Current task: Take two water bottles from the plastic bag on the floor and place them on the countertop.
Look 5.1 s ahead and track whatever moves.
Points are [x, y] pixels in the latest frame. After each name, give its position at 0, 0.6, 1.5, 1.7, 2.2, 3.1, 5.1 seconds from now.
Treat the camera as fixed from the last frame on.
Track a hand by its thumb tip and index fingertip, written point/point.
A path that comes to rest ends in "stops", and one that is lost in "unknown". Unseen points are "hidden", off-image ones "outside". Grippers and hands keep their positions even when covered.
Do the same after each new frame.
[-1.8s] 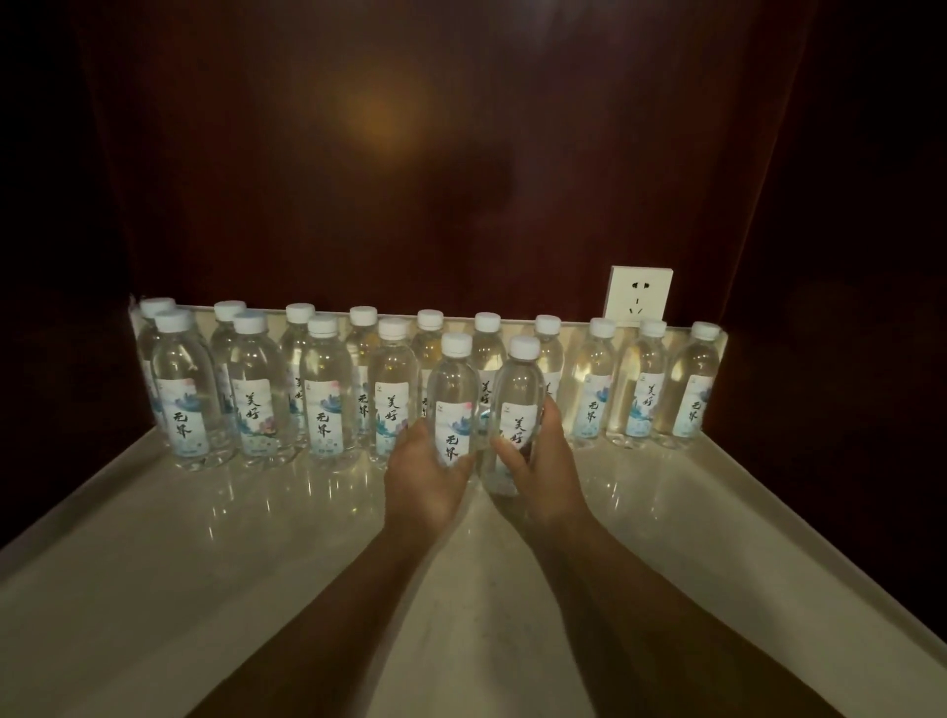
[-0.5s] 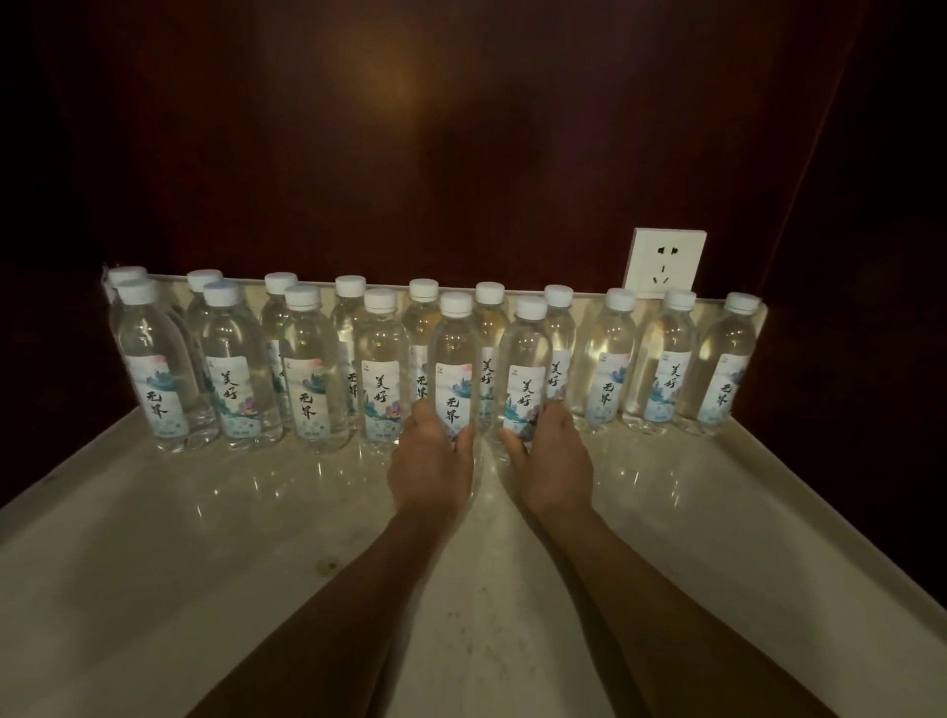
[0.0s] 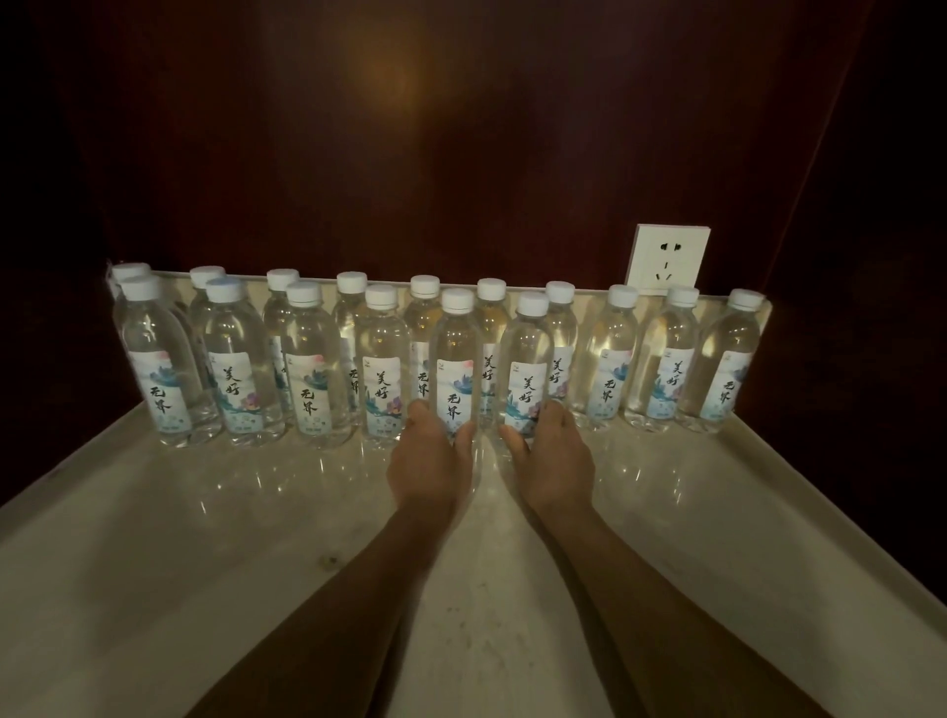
left hand: [468, 418]/[429, 407] [468, 421]/[433, 416] [469, 419]/[434, 417] [479, 426]/[434, 421] [447, 439]/[417, 423] unknown
right hand: [507, 423]/[535, 411] [507, 422]/[537, 415] [501, 425]/[533, 412] [500, 426]/[543, 398] [481, 430]/[510, 384] unknown

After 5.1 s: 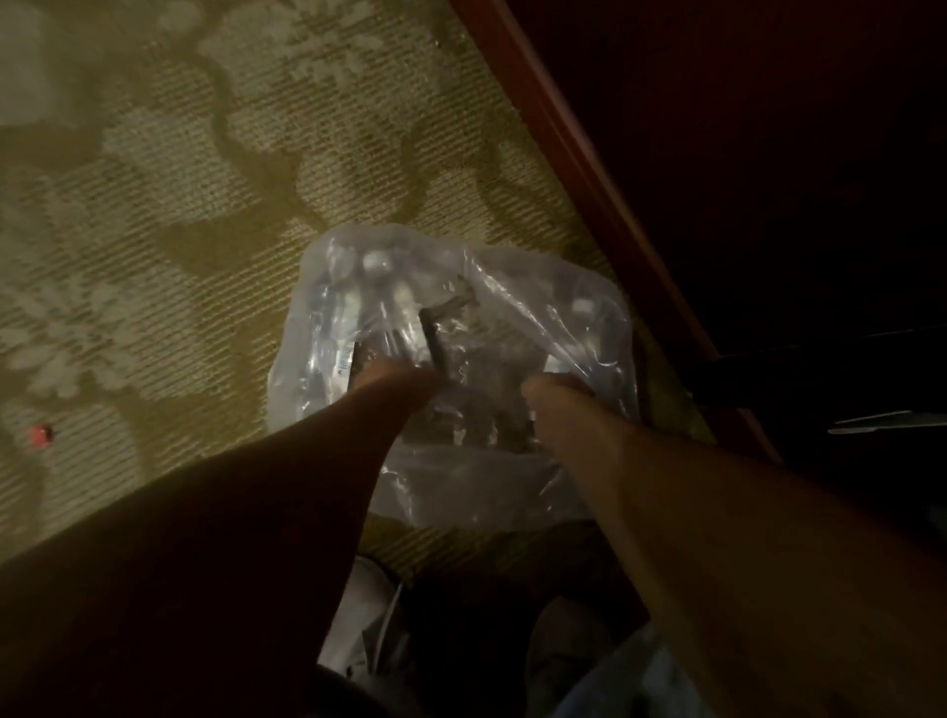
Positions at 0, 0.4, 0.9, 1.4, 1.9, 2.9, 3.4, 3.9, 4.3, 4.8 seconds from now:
clear water bottle with white cap: [565, 360] [515, 359] [524, 359] [540, 359] [634, 570] hidden hidden hidden hidden hidden
right hand: [521, 389]/[525, 398] [471, 374]/[481, 391] unknown

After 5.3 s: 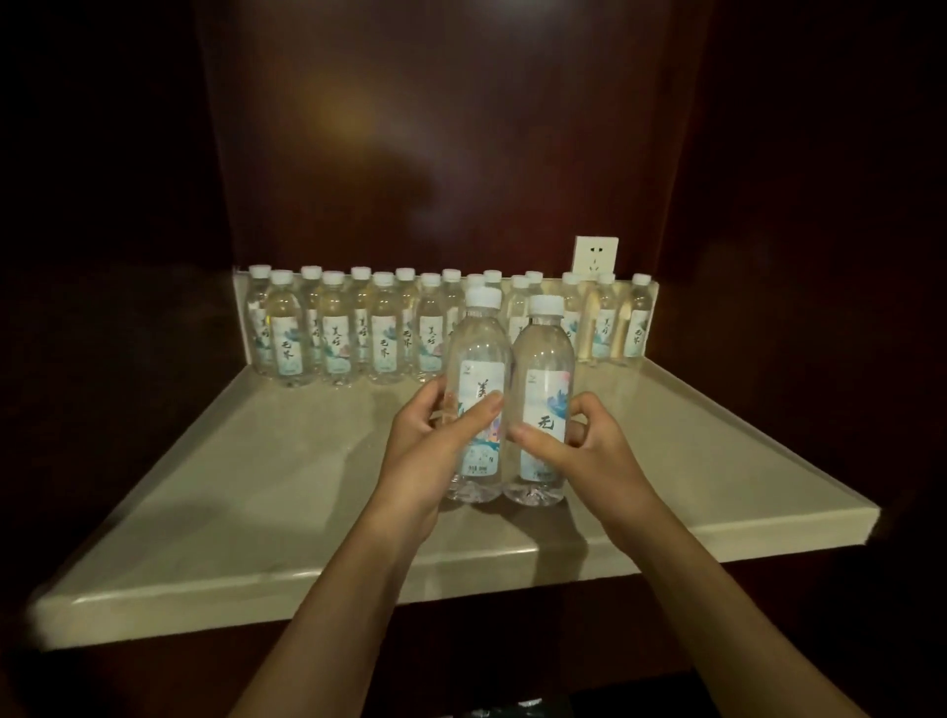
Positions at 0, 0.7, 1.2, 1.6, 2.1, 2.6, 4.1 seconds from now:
clear water bottle with white cap: [478, 398] [584, 384] [582, 369] [572, 355] [568, 346] [566, 337] [553, 331]
clear water bottle with white cap: [540, 403] [626, 386] [618, 377] [613, 365] [607, 352] [599, 341] [587, 331]
left hand: [498, 404]/[487, 380] [613, 400]/[583, 374] [612, 374]/[574, 357] [600, 364]/[557, 341] [584, 356]/[542, 335] [578, 347]/[537, 322] [567, 358]/[539, 354]
right hand: [515, 434]/[544, 421] [607, 411]/[622, 390] [599, 397]/[622, 378] [591, 386]/[613, 366] [589, 375]/[607, 363] [586, 362]/[599, 352] [575, 357]/[608, 339]

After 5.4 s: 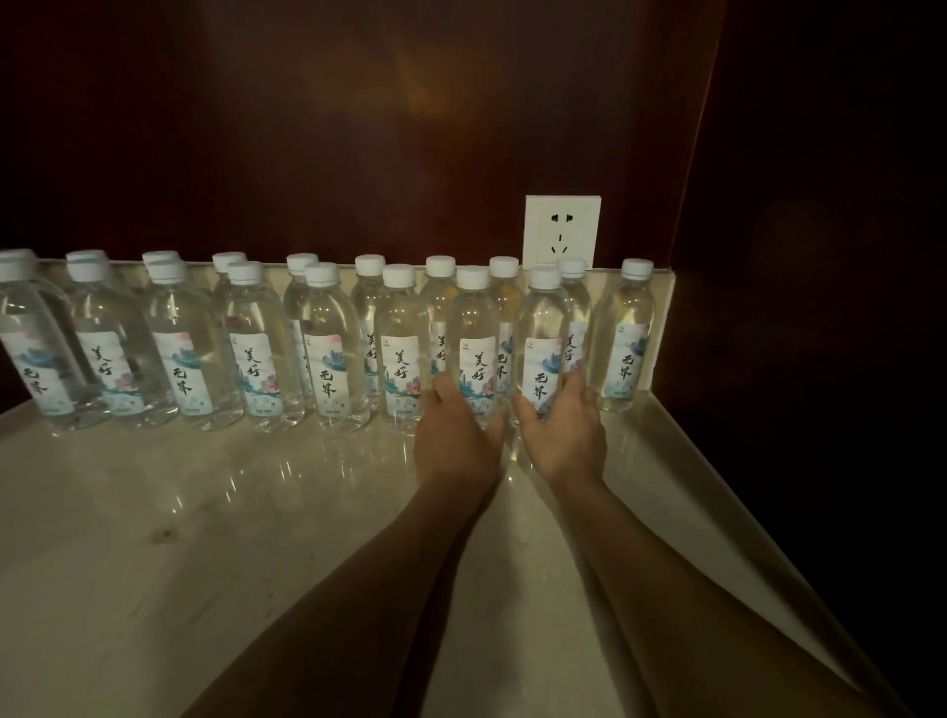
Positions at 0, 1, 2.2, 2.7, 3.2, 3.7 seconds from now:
left hand: [501, 404]/[449, 382] [492, 410]/[453, 392] [493, 409]/[453, 395] [480, 402]/[447, 397] [480, 406]/[449, 406] [90, 520]/[114, 489]
right hand: [519, 395]/[563, 374] [519, 393]/[559, 378] [519, 391]/[556, 386] [512, 404]/[547, 401] [517, 405]/[533, 412] [252, 494]/[259, 488]

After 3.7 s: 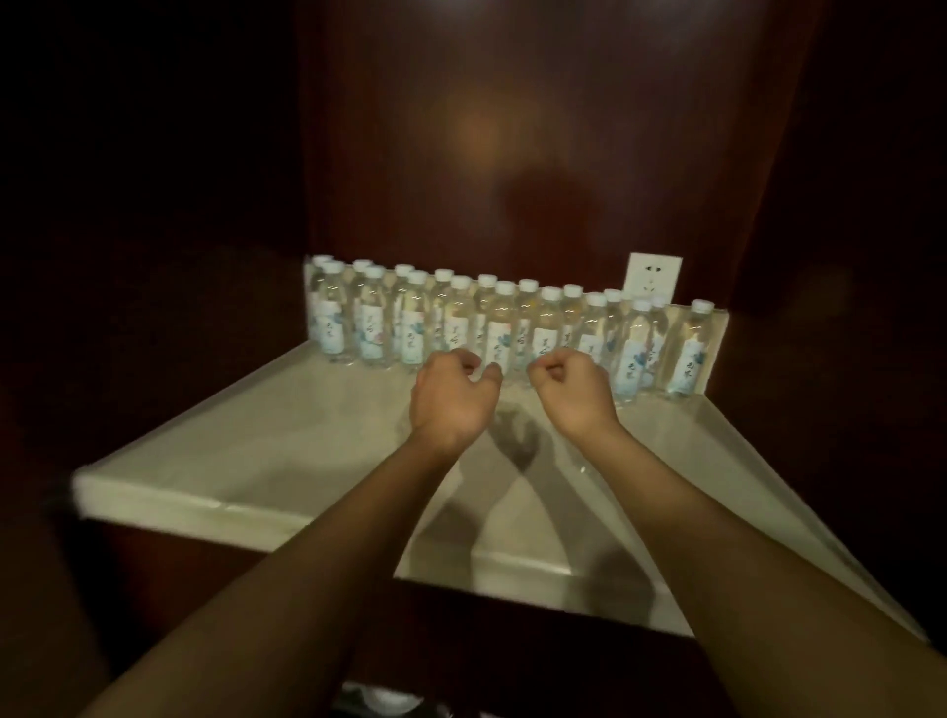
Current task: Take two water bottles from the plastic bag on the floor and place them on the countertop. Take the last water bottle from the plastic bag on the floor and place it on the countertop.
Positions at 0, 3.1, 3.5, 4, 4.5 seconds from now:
left hand: [493, 359]/[476, 358] outside outside outside outside
right hand: [533, 367]/[528, 369] outside outside outside outside

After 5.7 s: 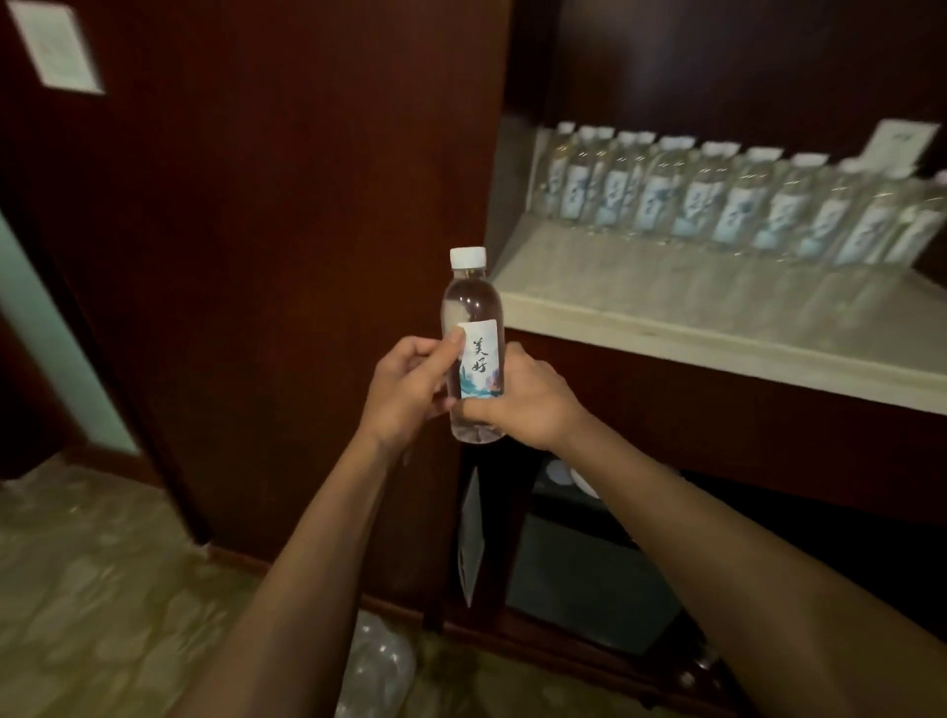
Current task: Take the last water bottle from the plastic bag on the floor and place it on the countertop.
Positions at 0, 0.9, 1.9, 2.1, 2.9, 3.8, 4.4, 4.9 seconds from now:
clear water bottle with white cap: [473, 346] [912, 232] [928, 242] [930, 242] [910, 235] [901, 230] stops
left hand: [460, 337]/[457, 356] [929, 233]/[874, 226] [940, 244]/[913, 232] [941, 244]/[917, 234] [896, 258]/[886, 245] [893, 255]/[881, 248] [895, 253]/[880, 246] [904, 254]/[889, 243]
right hand: [447, 409]/[479, 368] [865, 294]/[902, 261] [877, 276]/[909, 260] [884, 270]/[912, 254] [871, 267]/[900, 250] [888, 254]/[894, 254] [895, 242]/[893, 250] [885, 264]/[897, 252]

